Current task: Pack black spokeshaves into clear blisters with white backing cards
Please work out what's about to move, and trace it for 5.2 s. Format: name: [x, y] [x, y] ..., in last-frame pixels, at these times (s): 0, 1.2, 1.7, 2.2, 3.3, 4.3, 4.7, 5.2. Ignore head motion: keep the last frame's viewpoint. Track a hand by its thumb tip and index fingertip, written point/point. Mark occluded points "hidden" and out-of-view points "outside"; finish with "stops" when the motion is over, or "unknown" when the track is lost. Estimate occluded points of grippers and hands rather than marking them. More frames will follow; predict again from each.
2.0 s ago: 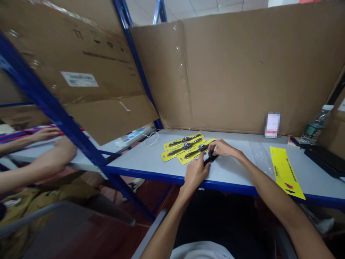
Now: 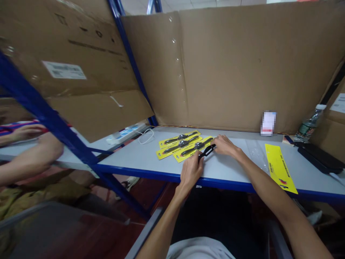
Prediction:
black spokeshave body: [208, 150] [241, 136] [241, 137] [243, 139] [240, 137] stops
black spokeshave with silver screws: [198, 145] [198, 145] [198, 145] [199, 146] [199, 158] [205, 157] [203, 156] hidden
yellow and white backing card: [194, 148] [194, 148] [194, 148] [197, 147] [196, 164] [203, 163] [194, 160] [195, 166]
clear plastic blister: [195, 147] [195, 147] [195, 147] [198, 146] [198, 162] [203, 160] [196, 158] [195, 164]
left hand: [202, 158]/[202, 155] [205, 157]/[204, 165] [205, 157]/[204, 166] [197, 154]/[197, 151] [180, 162]/[186, 153] [201, 171]/[207, 163] [203, 174]/[207, 167] [193, 172]/[193, 186]
right hand: [217, 148]/[212, 148] [239, 140]/[240, 138] [240, 140]/[242, 138] [235, 135]/[233, 136] [209, 149]/[205, 151] [207, 159]/[205, 162] [209, 180]/[204, 182] [219, 179]/[221, 188]

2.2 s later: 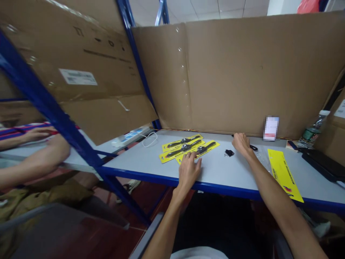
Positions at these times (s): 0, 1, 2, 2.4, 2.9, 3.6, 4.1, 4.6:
black spokeshave with silver screws: [202, 150] [202, 162] [208, 161] [205, 160] hidden hidden hidden hidden
yellow and white backing card: [200, 151] [198, 168] [207, 168] [200, 165] [202, 172] [198, 177] [198, 166] [191, 161]
clear plastic blister: [201, 150] [200, 166] [207, 165] [202, 163] [201, 170] [198, 173] [197, 163] [189, 158]
left hand: [199, 158]/[199, 155] [183, 166]/[189, 156] [203, 175]/[210, 168] [206, 179]/[209, 171] [195, 176]/[196, 191] [193, 181]/[202, 181] [194, 158]/[213, 156] [182, 159]/[202, 153]
right hand: [237, 140]/[235, 140] [211, 153]/[207, 155] [210, 163]/[207, 166] [211, 185]/[207, 187] [221, 184]/[224, 193] [206, 199]/[197, 202] [208, 194]/[203, 196] [212, 192]/[215, 195]

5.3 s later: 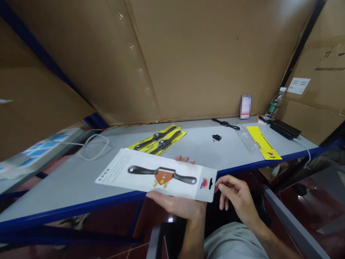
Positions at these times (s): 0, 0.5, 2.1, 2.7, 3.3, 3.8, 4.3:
black spokeshave with silver screws: hidden hidden [153, 164] [180, 153] [184, 152] [181, 148] [188, 144]
yellow and white backing card: [159, 177] [144, 188] hidden [269, 145] [272, 146] stops
clear plastic blister: [151, 176] [136, 189] [155, 165] [183, 157] [186, 156] [178, 150] [187, 149]
left hand: [145, 191]/[171, 157] [146, 208]/[186, 160] [131, 167]/[154, 152] [165, 154]/[181, 145] [174, 150]/[186, 142] [175, 149]/[185, 139] [184, 144]/[187, 136]

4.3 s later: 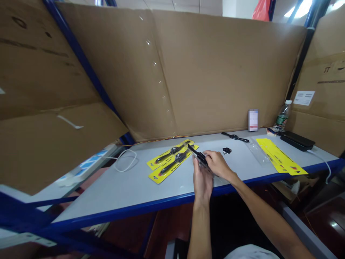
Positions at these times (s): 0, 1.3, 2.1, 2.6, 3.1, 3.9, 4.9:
black spokeshave with silver screws: [201, 157] [232, 158] [256, 161] [266, 172] [313, 177] [339, 185] [342, 188]
clear plastic blister: [201, 162] [215, 164] [214, 163] [216, 159] [215, 158] [236, 142] [247, 136]
left hand: [198, 157]/[201, 150] [220, 165]/[221, 163] [217, 181]/[216, 176] [219, 168]/[214, 162] [215, 170]/[212, 163] [236, 154]/[234, 150] [243, 142]/[242, 141]
right hand: [207, 157]/[200, 158] [233, 160]/[231, 160] [257, 162]/[254, 160] [269, 172]/[262, 169] [315, 179]/[309, 174] [339, 187]/[336, 182] [342, 191]/[338, 186]

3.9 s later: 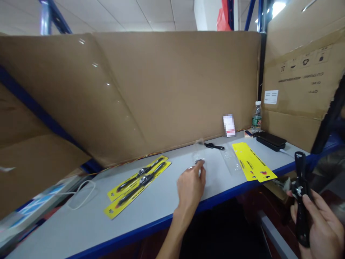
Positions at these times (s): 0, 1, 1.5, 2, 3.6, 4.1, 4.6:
black spokeshave with silver screws: [300, 190] [308, 191] [264, 184] [222, 177] [177, 181] stops
clear plastic blister: [199, 154] [222, 142] [228, 154] stops
left hand: [201, 168]/[202, 162] [219, 149]/[219, 148] [215, 155]/[219, 151] [188, 179]/[199, 179] [173, 175]/[178, 170] [170, 177]/[173, 175] [172, 178]/[175, 173]
right hand: [297, 194]/[301, 186] [306, 195]/[306, 188] unknown

